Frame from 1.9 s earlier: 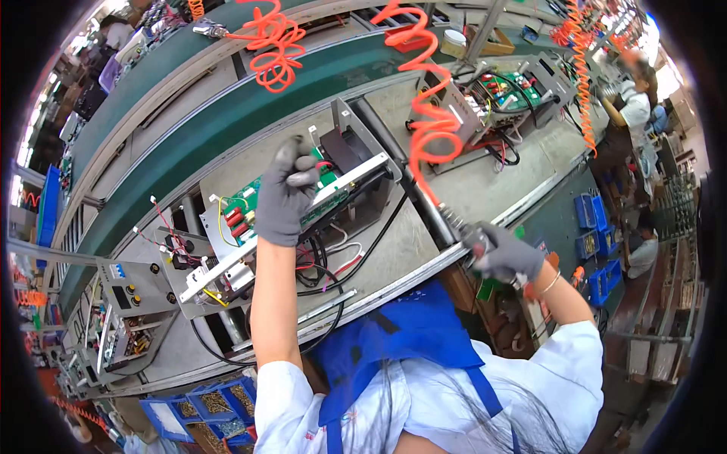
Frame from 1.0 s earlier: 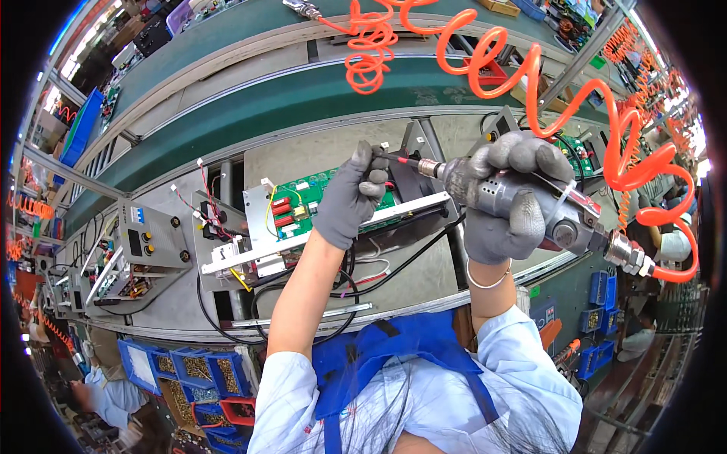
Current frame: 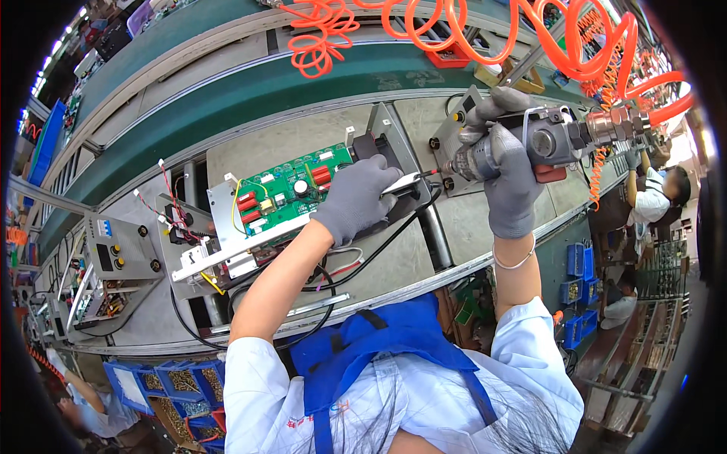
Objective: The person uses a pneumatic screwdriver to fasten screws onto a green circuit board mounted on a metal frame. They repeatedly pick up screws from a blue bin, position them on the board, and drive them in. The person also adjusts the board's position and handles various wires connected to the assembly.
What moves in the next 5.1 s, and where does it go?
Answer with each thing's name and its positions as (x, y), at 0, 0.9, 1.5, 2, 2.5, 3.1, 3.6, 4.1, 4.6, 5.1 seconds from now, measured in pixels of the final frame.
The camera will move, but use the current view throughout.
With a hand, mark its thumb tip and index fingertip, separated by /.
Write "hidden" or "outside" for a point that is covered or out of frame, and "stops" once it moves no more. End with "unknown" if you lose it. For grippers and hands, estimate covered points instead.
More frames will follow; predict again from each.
grey pneumatic screwdriver: (523, 148) (512, 172) (377, 320) (386, 316) (477, 271) (186, 300) (165, 279) (154, 263) (134, 252) (98, 247)
left hand: (391, 198)/(399, 180) (340, 223)/(338, 200) (241, 285)/(262, 277) (241, 270)/(269, 268) (198, 195)/(211, 180) (208, 280)/(210, 268) (201, 277)/(207, 265) (185, 280)/(172, 273) (196, 271)/(186, 259) (198, 269)/(188, 261)
right hand: (497, 125)/(501, 90) (542, 177)/(517, 91) (410, 341)/(396, 261) (410, 327)/(413, 247) (532, 292)/(545, 239) (193, 311)/(144, 236) (154, 294)/(133, 217) (139, 278)/(118, 230) (122, 259)/(100, 230) (92, 269)/(81, 250)

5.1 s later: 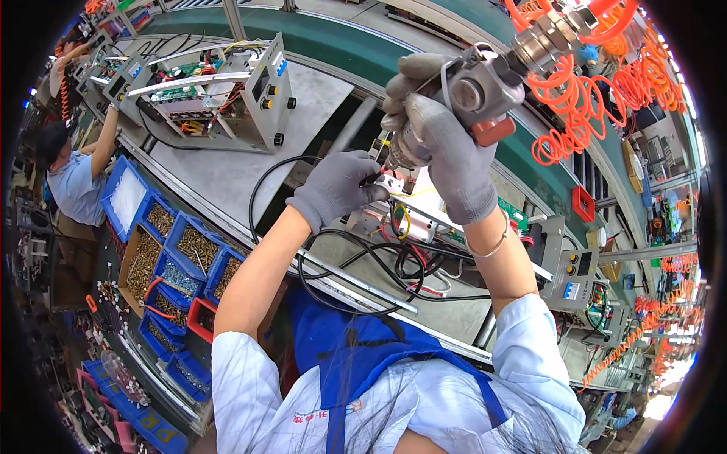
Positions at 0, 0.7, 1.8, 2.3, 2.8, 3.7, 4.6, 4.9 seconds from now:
grey pneumatic screwdriver: (454, 108) (445, 105) (323, 292) (475, 353) (493, 358) (485, 344) (491, 347) (490, 348)
left hand: (383, 195)/(377, 179) (394, 191)/(384, 173) (187, 277)/(185, 276) (153, 255)/(158, 250) (423, 223)/(437, 204) (518, 250)/(521, 246) (517, 251)/(525, 253) (517, 223)/(522, 221)
right hand: (409, 102)/(402, 70) (424, 87)/(409, 63) (329, 312)/(317, 284) (475, 382)/(468, 327) (485, 372)/(490, 342) (472, 357)/(487, 330) (500, 355)/(489, 337) (493, 358)/(487, 337)

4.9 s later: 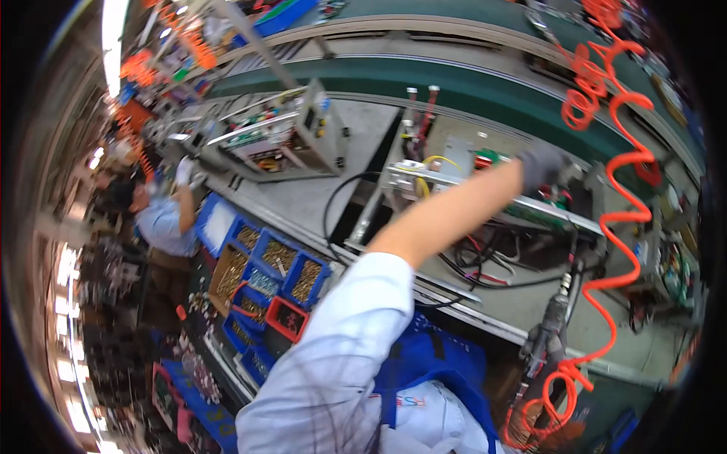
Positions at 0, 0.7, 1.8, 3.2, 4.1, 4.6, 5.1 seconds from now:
grey pneumatic screwdriver: (550, 327) (457, 302) (452, 300) (446, 296) (563, 369) (599, 343) (604, 336)
long silver metal rail: (426, 280) (426, 280) (426, 280) (426, 280) (426, 280) (426, 280) (420, 217)
left hand: (554, 185)/(561, 183) (470, 173)/(484, 176) (467, 184)/(478, 180) (454, 175)/(480, 182) (433, 235)/(442, 225) (433, 286)/(439, 276) (437, 196)/(438, 210)
right hand: (551, 336)/(548, 317) (440, 315)/(463, 282) (464, 310)/(444, 286) (427, 301)/(457, 275) (576, 351)/(570, 348) (603, 338)/(604, 342) (592, 155)/(588, 149)

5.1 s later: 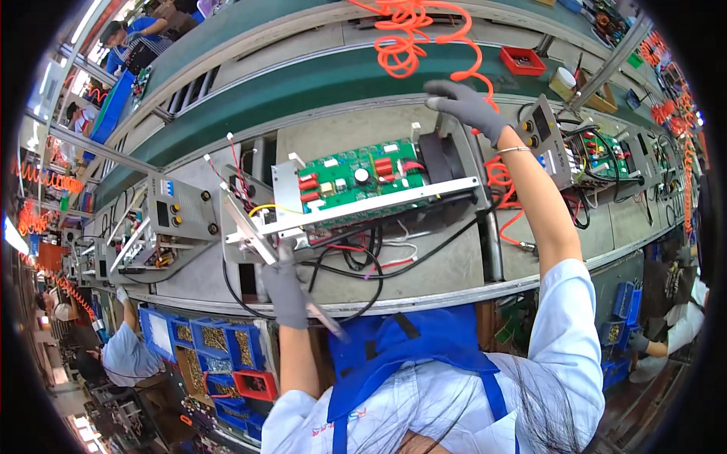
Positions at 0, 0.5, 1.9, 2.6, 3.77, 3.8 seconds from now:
metal chassis with green circuit board: (354, 191) (361, 174) (345, 203) stops
long silver metal rail: (278, 270) (276, 160) (379, 264) (328, 270) (341, 239) (341, 241)
left hand: (282, 244)/(295, 250) (287, 124)/(291, 136) (397, 263)/(384, 281) (288, 293)/(297, 271) (305, 266)/(314, 249) (309, 263)/(318, 246)
right hand: (433, 99)/(430, 93) (482, 179)/(475, 198) (400, 303)/(387, 267) (392, 246)/(386, 226) (410, 221)/(406, 202) (414, 219)/(411, 201)

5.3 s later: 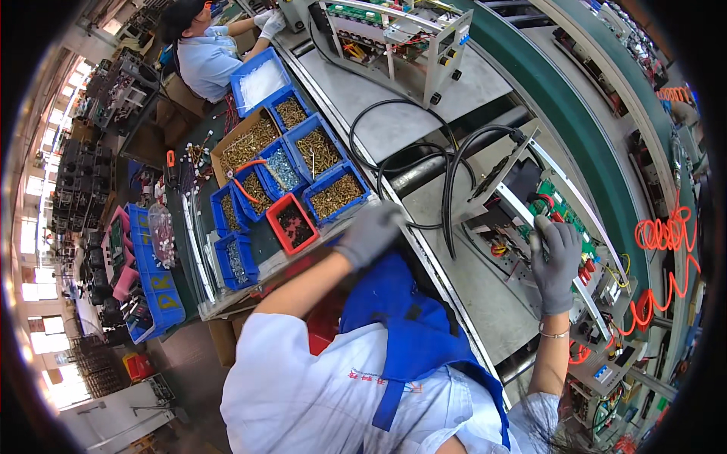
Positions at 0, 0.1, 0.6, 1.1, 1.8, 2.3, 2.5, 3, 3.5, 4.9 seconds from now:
long silver metal rail: (557, 254) (557, 255) (562, 264) (553, 261) (555, 261) (554, 266) (554, 266) (554, 266) (555, 263) (584, 284)
left hand: (402, 220)/(399, 213) (339, 190)/(338, 184) (334, 168)/(332, 158) (314, 151)/(322, 147) (300, 129)/(308, 123) (564, 186)/(560, 200) (569, 196)/(564, 207) (564, 204)/(568, 210) (539, 228)/(532, 219) (584, 233)/(590, 212)
right hand: (537, 234)/(540, 221) (537, 235)/(541, 220) (560, 241)/(572, 222) (560, 241)/(569, 226) (560, 241)/(568, 221) (559, 228)/(581, 215) (561, 216)/(574, 213) (573, 224)/(583, 221) (506, 238)/(520, 232) (572, 243)/(575, 223)

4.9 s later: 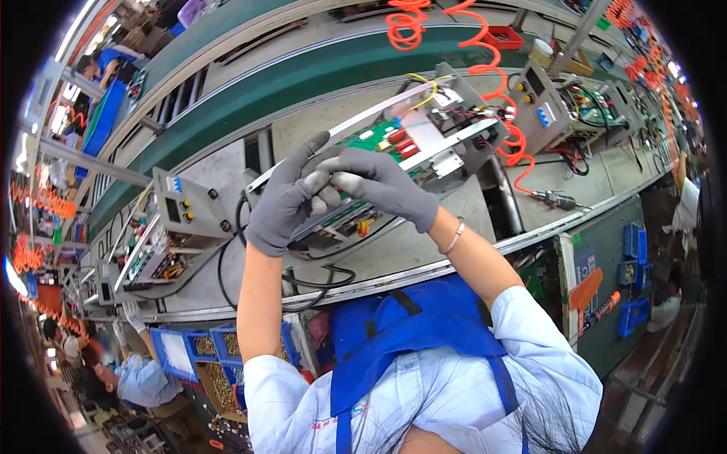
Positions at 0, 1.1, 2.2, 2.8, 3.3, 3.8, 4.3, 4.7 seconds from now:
grey pneumatic screwdriver: (557, 200) (557, 200) (557, 200) (557, 200) (557, 200) (548, 203) (586, 154) (460, 123)
long silver metal rail: (398, 168) (398, 167) (380, 178) (384, 184) stops
left hand: (325, 176)/(325, 139) (407, 179)/(417, 150) (307, 379)/(306, 380) (264, 330)/(271, 324) (295, 154)/(302, 144) (287, 156)/(299, 138) (322, 156)/(325, 137) (312, 146)/(333, 139)
right hand: (342, 182)/(325, 170) (421, 170)/(429, 147) (381, 191)/(377, 158) (365, 207)/(357, 169) (498, 230)/(491, 215) (552, 213)/(553, 197) (582, 161)/(583, 89) (416, 147)/(410, 51)

